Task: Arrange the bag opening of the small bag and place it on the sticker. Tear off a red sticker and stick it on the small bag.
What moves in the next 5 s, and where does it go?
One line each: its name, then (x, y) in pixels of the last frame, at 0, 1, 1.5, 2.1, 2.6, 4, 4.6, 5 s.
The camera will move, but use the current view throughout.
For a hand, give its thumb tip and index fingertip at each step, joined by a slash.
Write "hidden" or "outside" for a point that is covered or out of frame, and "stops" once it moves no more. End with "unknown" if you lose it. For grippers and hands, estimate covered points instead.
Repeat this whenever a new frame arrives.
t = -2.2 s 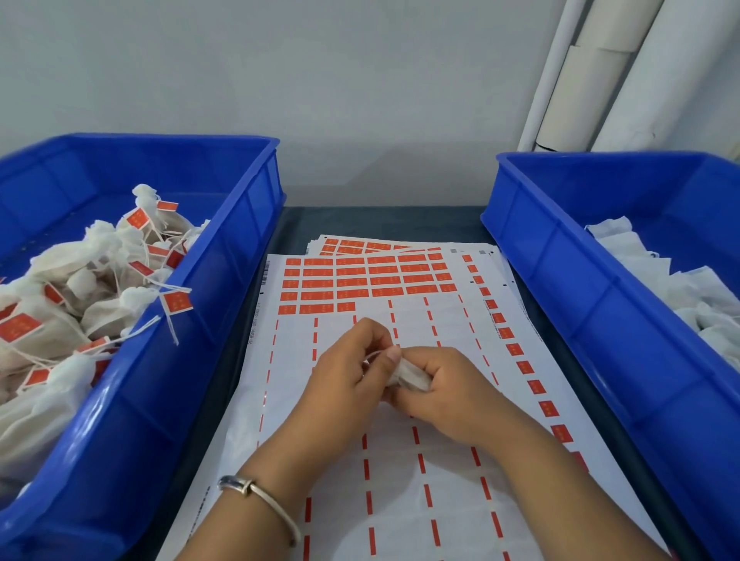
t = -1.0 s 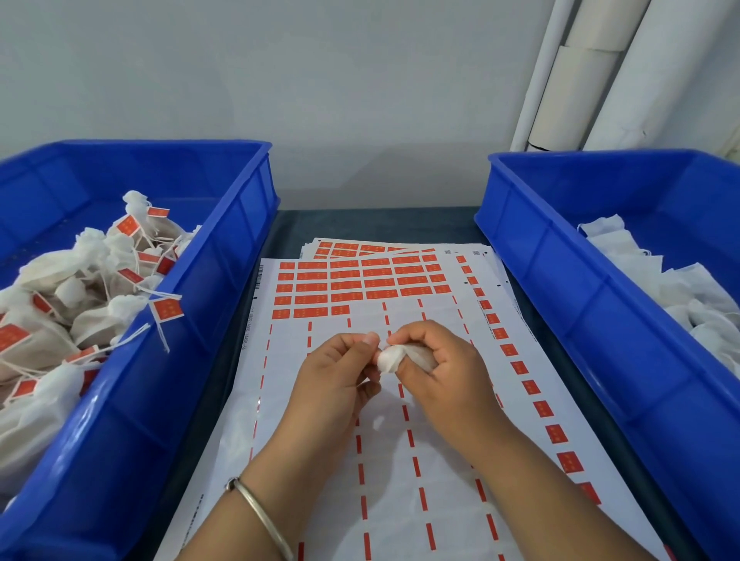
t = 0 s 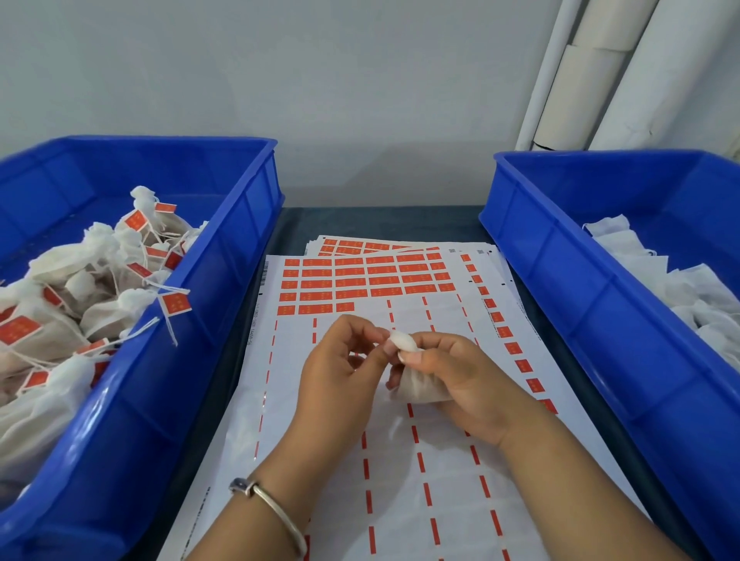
small white drawstring bag: (417, 374) (418, 367) (419, 368) (420, 374) (421, 406) (394, 340) stops
white sheet of red stickers: (387, 393) (387, 393) (387, 393) (387, 393) (387, 393) (380, 371) (379, 365) (379, 361)
left hand: (393, 340)/(389, 334) (400, 350)/(403, 338) (394, 350)/(394, 356) (362, 327)/(363, 329) (330, 313)/(334, 309) (363, 318)/(343, 290) (357, 308)/(352, 304) (347, 301)/(345, 310)
right hand: (393, 349)/(377, 354) (400, 336)/(387, 330) (397, 337)/(387, 329) (391, 356)/(398, 324) (383, 385)/(365, 353) (378, 290)/(367, 292) stops

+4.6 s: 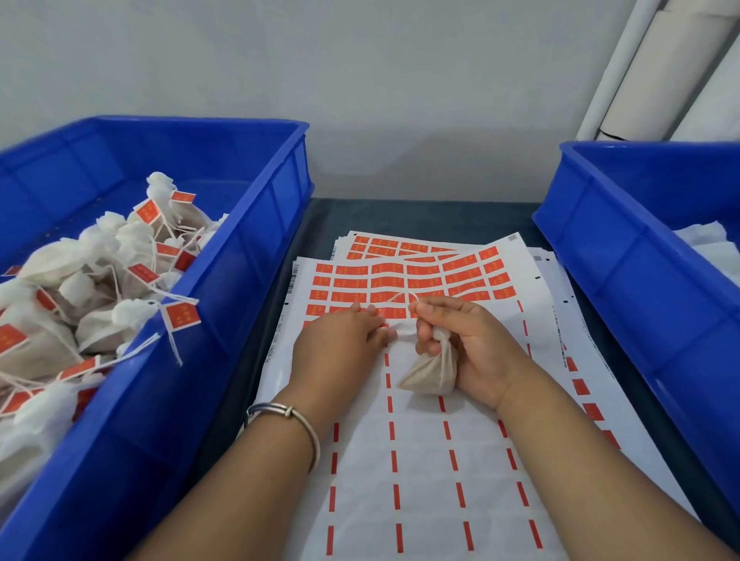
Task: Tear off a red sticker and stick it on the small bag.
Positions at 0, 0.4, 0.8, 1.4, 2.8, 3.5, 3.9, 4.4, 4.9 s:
small white drawstring bag: (431, 368) (432, 367) (431, 364) (430, 373) (470, 446) (466, 447) (460, 440) (447, 426) (435, 423)
red sticker label: hidden hidden hidden (345, 287) (508, 375) (530, 393) (515, 375) (492, 358) (473, 367)
white sheet of red stickers: (413, 391) (413, 389) (413, 388) (416, 421) stops
left hand: (389, 319)/(384, 312) (378, 310)/(376, 319) (356, 295)/(353, 302) (327, 267)/(338, 273) (454, 335)/(487, 338) (499, 371)/(513, 366) (508, 385)/(513, 348) (469, 340)/(470, 314) (457, 337)/(460, 332)
right hand: (415, 306)/(401, 309) (414, 303)/(405, 307) (415, 303)/(405, 305) (433, 267)/(428, 275) (529, 323)/(505, 306) (504, 309)/(507, 308) (503, 305)/(492, 302) (477, 327)/(497, 288) (466, 337)/(489, 298)

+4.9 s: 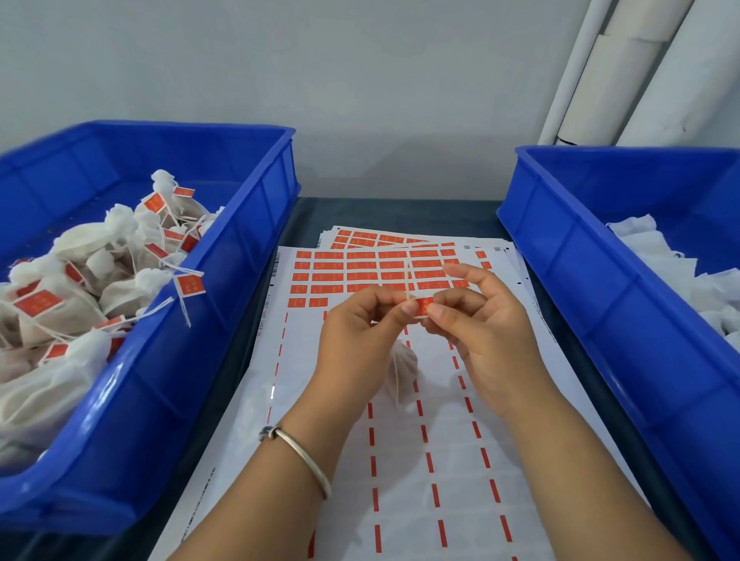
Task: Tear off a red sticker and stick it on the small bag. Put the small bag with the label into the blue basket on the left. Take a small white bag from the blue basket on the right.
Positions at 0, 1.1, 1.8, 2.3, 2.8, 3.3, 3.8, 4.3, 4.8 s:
small white drawstring bag: (401, 368) (321, 240) (169, 234) hidden hidden hidden hidden hidden hidden
red sticker label: (421, 307) (297, 167) hidden hidden hidden hidden hidden hidden hidden
small white drawstring bag: hidden hidden hidden hidden hidden (735, 306) (734, 271) (483, 267) (424, 326)
left hand: (417, 297)/(421, 294) (266, 150)/(271, 157) (162, 185)/(169, 184) (389, 280)/(393, 267) (435, 351)/(429, 326) (432, 352)/(428, 328) (431, 351)/(431, 331) (410, 317)/(431, 321) (392, 292)/(409, 293)
right hand: (427, 301)/(444, 269) (404, 320)/(396, 303) (399, 325)/(393, 312) (469, 245)/(463, 235) outside/(703, 260) (686, 336)/(687, 340) outside (509, 197)/(486, 197) (440, 278)/(426, 281)

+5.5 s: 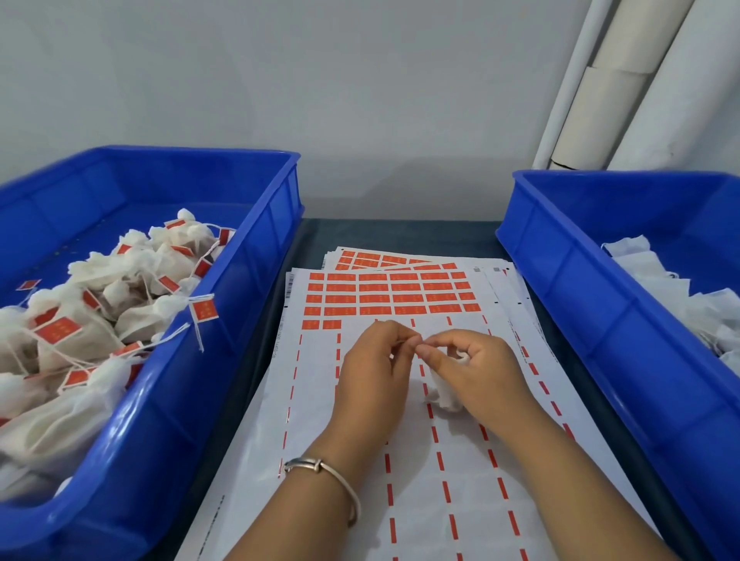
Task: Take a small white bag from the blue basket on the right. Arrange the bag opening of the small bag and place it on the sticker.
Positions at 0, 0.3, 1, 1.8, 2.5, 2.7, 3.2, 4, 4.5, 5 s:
small white drawstring bag: (445, 387) (445, 385) (429, 376) (470, 351) (461, 338) (452, 345) (452, 360) (468, 366) (473, 343) (447, 365)
left hand: (416, 334)/(421, 340) (396, 319)/(398, 333) (356, 308)/(365, 321) (371, 315)/(373, 329) (454, 358)/(456, 353) (438, 341)/(444, 340) (428, 348)/(438, 312) (407, 317)/(410, 310) (440, 351)/(440, 350) (437, 341)/(441, 341)
right hand: (413, 341)/(419, 339) (419, 346)/(428, 352) (396, 383)/(409, 371) (460, 327)/(449, 321) (448, 330)/(438, 300) (436, 327)/(429, 323) (431, 337)/(419, 347) (442, 343)/(442, 365) (448, 336)/(437, 313) (420, 360)/(415, 372)

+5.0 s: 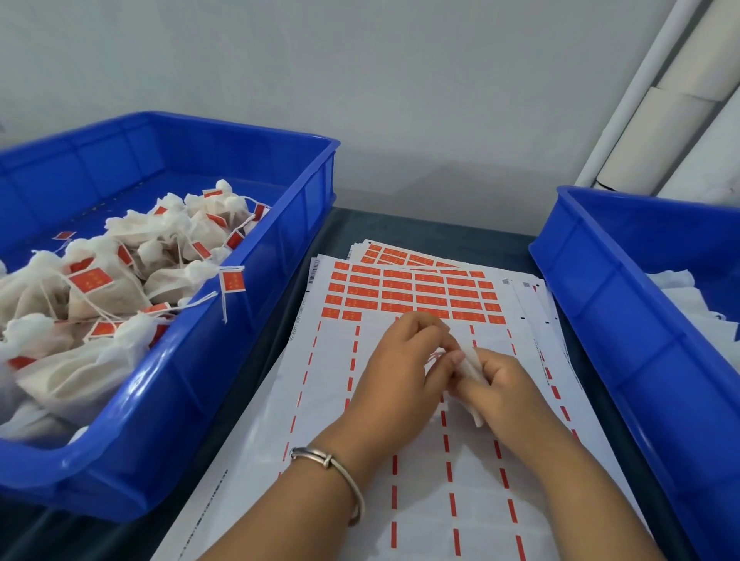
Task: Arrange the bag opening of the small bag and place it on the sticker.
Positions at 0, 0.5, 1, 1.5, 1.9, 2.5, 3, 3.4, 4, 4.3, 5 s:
small white drawstring bag: (469, 375) (474, 373) (468, 381) (460, 379) (460, 376) (468, 359) (475, 373) (465, 380) (461, 370) (456, 373) (460, 367)
left hand: (463, 348)/(467, 349) (456, 341)/(462, 355) (446, 334)/(456, 343) (443, 328)/(448, 342) (434, 326)/(443, 335) (446, 335)/(441, 328) (454, 343)/(454, 330) (448, 338)/(441, 338) (448, 346)/(454, 347) (443, 342)/(448, 350) (457, 337)/(464, 348)
right hand: (441, 366)/(435, 377) (445, 363)/(451, 355) (438, 373)/(448, 369) (438, 361)/(445, 361) (436, 365)/(445, 349) (455, 337)/(450, 340) (458, 347)/(449, 348) (450, 352)/(446, 349) (451, 352)/(452, 341) (452, 359)/(446, 341) (461, 350)/(455, 336)

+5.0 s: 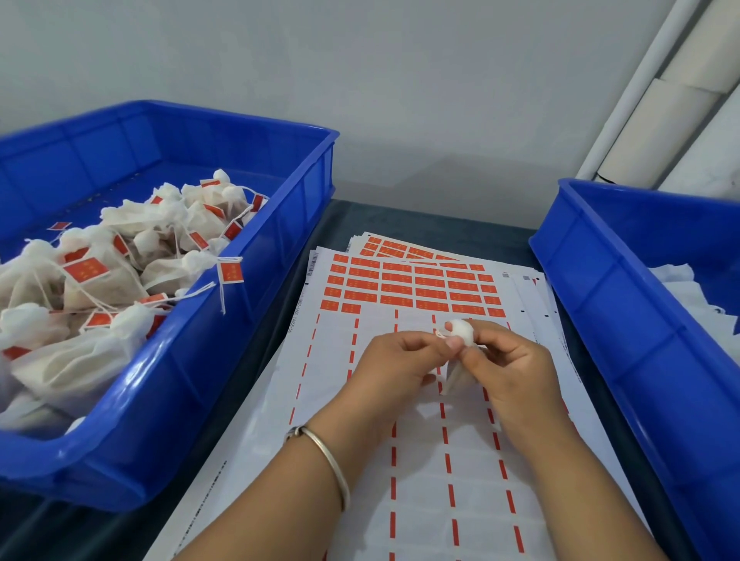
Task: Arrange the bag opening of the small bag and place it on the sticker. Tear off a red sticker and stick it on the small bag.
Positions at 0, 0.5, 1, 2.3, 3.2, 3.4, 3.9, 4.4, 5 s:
small white drawstring bag: (459, 359) (456, 362) (464, 371) (449, 372) (420, 367) stops
left hand: (457, 329)/(463, 341) (438, 321)/(444, 327) (405, 307)/(416, 311) (374, 318)/(360, 278) (392, 332)/(373, 294) (391, 327)/(372, 296) (389, 324)/(378, 309) (378, 330)/(380, 310) (379, 325)/(374, 317)
right hand: (460, 342)/(454, 328) (451, 344)/(450, 331) (441, 355)/(456, 336) (420, 282)/(408, 285) (416, 284)/(407, 293) (413, 286)/(402, 295) (413, 290)/(402, 299) (413, 291)/(401, 298) (419, 292)/(405, 299)

